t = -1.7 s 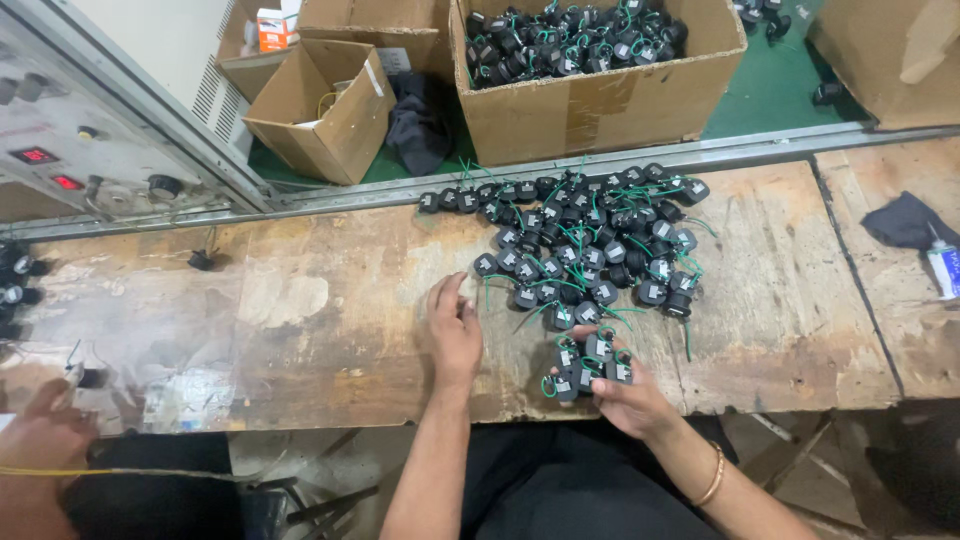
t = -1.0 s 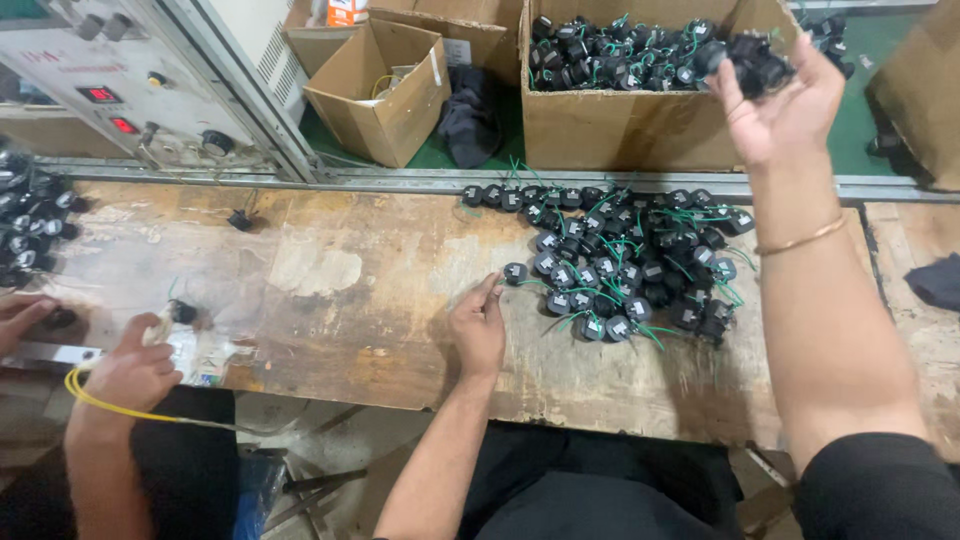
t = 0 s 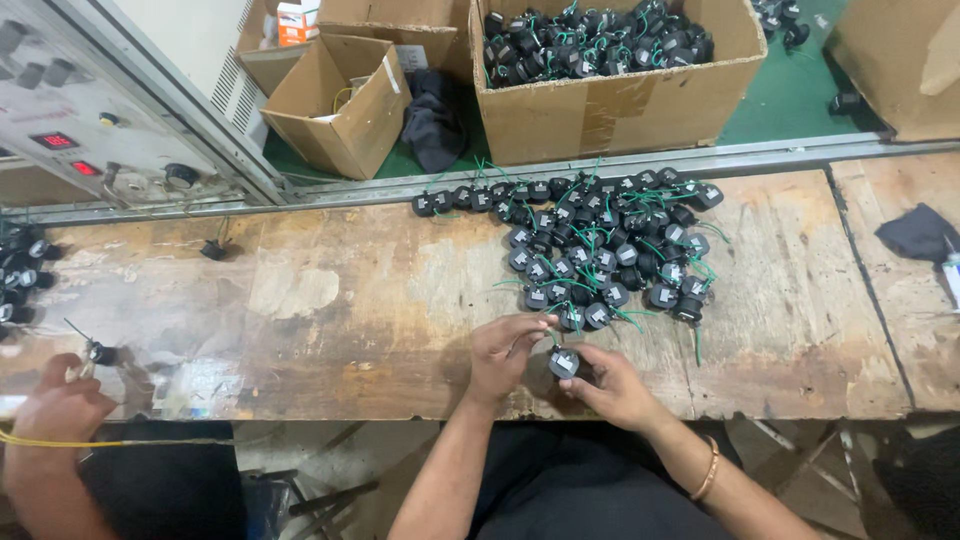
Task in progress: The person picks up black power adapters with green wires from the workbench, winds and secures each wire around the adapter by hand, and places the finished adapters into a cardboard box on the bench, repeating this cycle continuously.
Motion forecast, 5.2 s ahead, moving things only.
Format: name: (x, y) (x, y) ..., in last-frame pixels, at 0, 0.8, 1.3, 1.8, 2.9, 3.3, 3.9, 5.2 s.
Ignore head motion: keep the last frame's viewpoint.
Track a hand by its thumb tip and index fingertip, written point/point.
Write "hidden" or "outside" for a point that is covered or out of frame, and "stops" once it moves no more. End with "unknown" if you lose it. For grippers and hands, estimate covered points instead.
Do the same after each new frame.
black adapter with green wire: (564, 361) (580, 377) (576, 378) (569, 385) (573, 389) (563, 397) (591, 382) (587, 394)
black adapter with green wire: hidden (403, 200) (421, 200) (446, 291) (480, 337) (480, 337) (492, 337) (567, 386)
black adapter with green wire: (423, 204) (423, 204) (446, 200) (487, 294) (500, 313) stops
left hand: (543, 334)/(547, 327) (481, 302)/(475, 295) (447, 191)/(413, 163) (501, 309)/(494, 270) (573, 371)/(567, 366) (562, 378)/(541, 378) (489, 331)/(479, 308) (563, 399)/(553, 384)
right hand: (562, 383)/(552, 355) (566, 395)/(567, 363) (575, 397)/(561, 349) (571, 402)/(556, 360) (569, 403)/(561, 370) (559, 416)/(556, 380) (568, 385)/(564, 370) (560, 406)/(563, 376)

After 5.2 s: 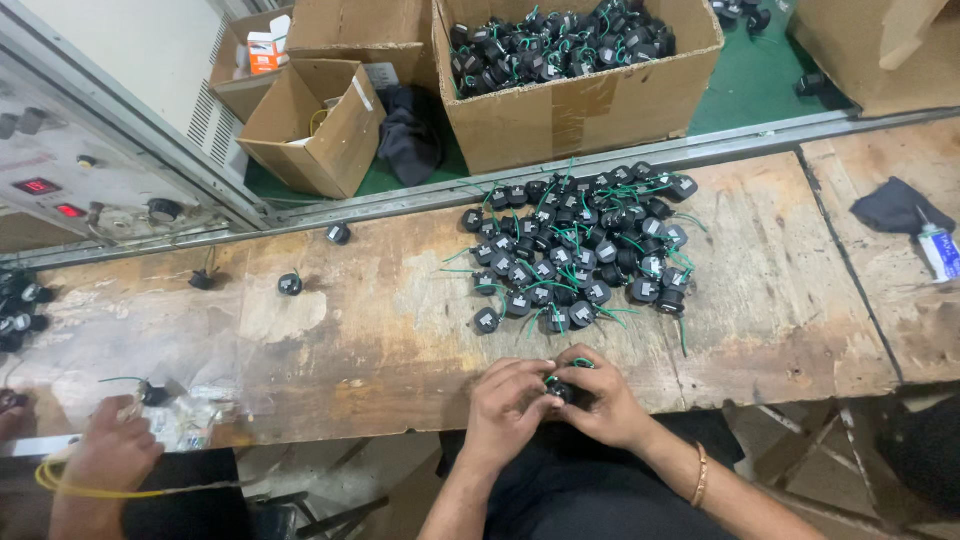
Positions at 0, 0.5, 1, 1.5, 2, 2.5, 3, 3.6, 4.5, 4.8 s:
black adapter with green wire: (579, 393) (592, 385) (598, 390) (599, 394) (598, 392) (586, 403) (602, 375) (611, 362) (603, 377) (602, 379)
black adapter with green wire: (486, 320) (489, 321) (574, 377) (573, 386) (571, 387) (559, 389) (580, 371) (593, 349) (587, 354) (585, 355)
black adapter with green wire: (486, 282) (486, 282) (486, 282) (486, 282) (486, 282) (486, 282) (486, 282) (501, 317) (561, 366) (561, 373)
left hand: (553, 401)/(542, 386) (514, 333)/(500, 326) (538, 373)/(522, 364) (559, 385)/(561, 373) (542, 383)/(549, 364) (562, 386)/(539, 381) (451, 278)/(450, 281) (487, 319)/(480, 311) (558, 365)/(546, 358) (554, 358)/(541, 355)
right hand: (553, 407)/(554, 378) (560, 401)/(578, 379) (561, 405)/(560, 361) (565, 414)/(565, 384) (566, 412)/(562, 377) (560, 411)/(553, 379) (579, 394)/(564, 367) (598, 368)/(580, 342) (565, 385)/(571, 347) (569, 389)/(569, 354)

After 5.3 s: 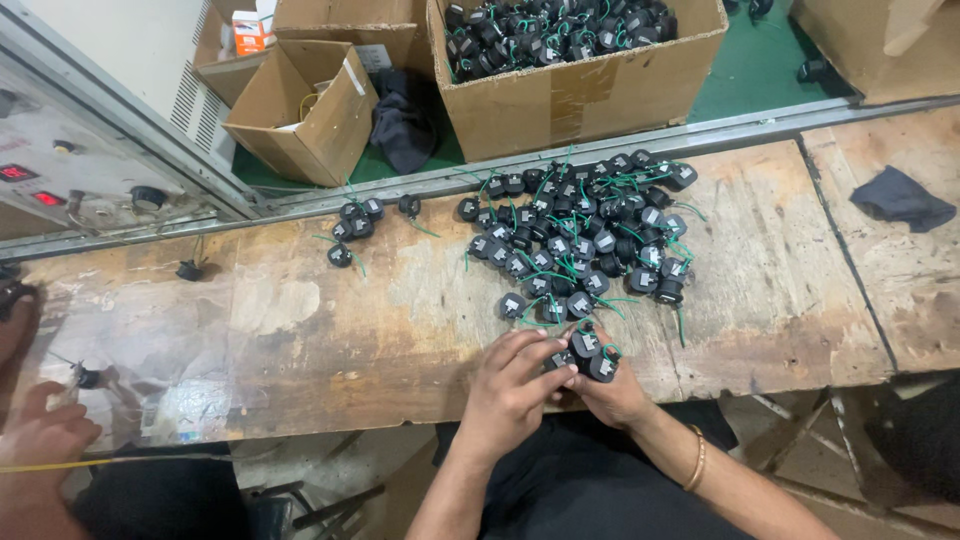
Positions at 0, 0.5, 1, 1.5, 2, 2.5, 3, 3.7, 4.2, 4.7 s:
left hand: (551, 385)/(569, 367) (536, 384)/(544, 374) (539, 379)/(547, 365) (549, 378)/(550, 371) (553, 381)/(553, 374) (536, 379)/(528, 373) (543, 385)/(548, 374) (539, 386)/(540, 379) (465, 370)/(466, 368) (517, 331)/(518, 314)

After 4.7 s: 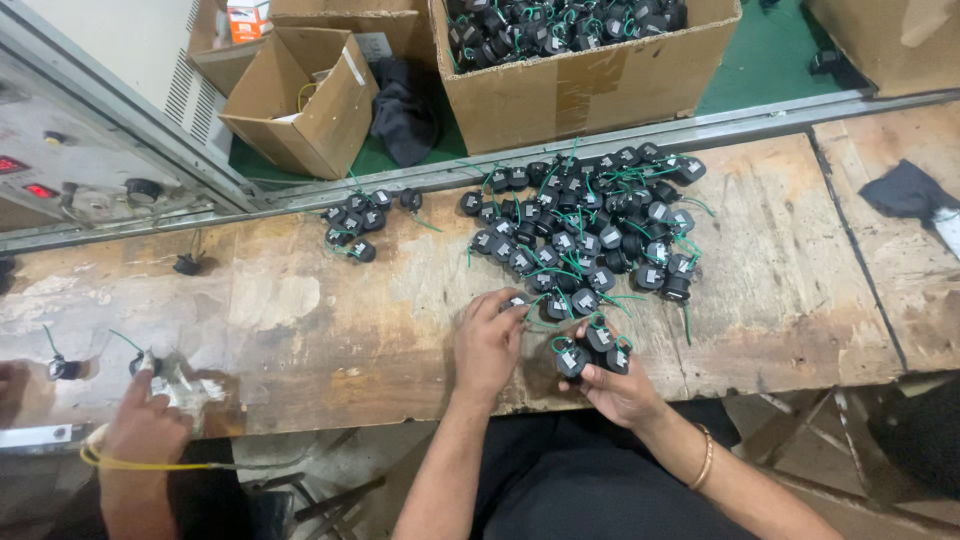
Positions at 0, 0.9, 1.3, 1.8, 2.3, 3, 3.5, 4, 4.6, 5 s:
black adapter with green wire: (570, 360) (574, 334) (563, 337) (566, 339) (570, 337) hidden hidden hidden hidden hidden
black adapter with green wire: (516, 305) (571, 360) (562, 363) (561, 365) (569, 366) hidden hidden hidden hidden hidden
black adapter with green wire: (555, 307) (555, 307) (555, 307) (555, 307) (555, 307) (555, 307) (555, 307) (532, 315) (572, 359) (561, 363)
left hand: (520, 327)/(521, 311) (545, 373)/(554, 357) (548, 356)/(539, 358) (562, 366)/(544, 364) (548, 384)/(520, 360) (512, 327)/(507, 323) (536, 307)/(535, 289) (522, 307)/(527, 292) (560, 358)/(565, 345) (566, 351)/(546, 347)
right hand: (587, 371)/(583, 335) (585, 370)/(587, 322) (564, 381)/(578, 333) (566, 385)/(582, 334) (572, 378)/(583, 328) outside (572, 387)/(568, 374) (566, 379)/(558, 365) (564, 375)/(560, 349) (557, 379)/(555, 353)

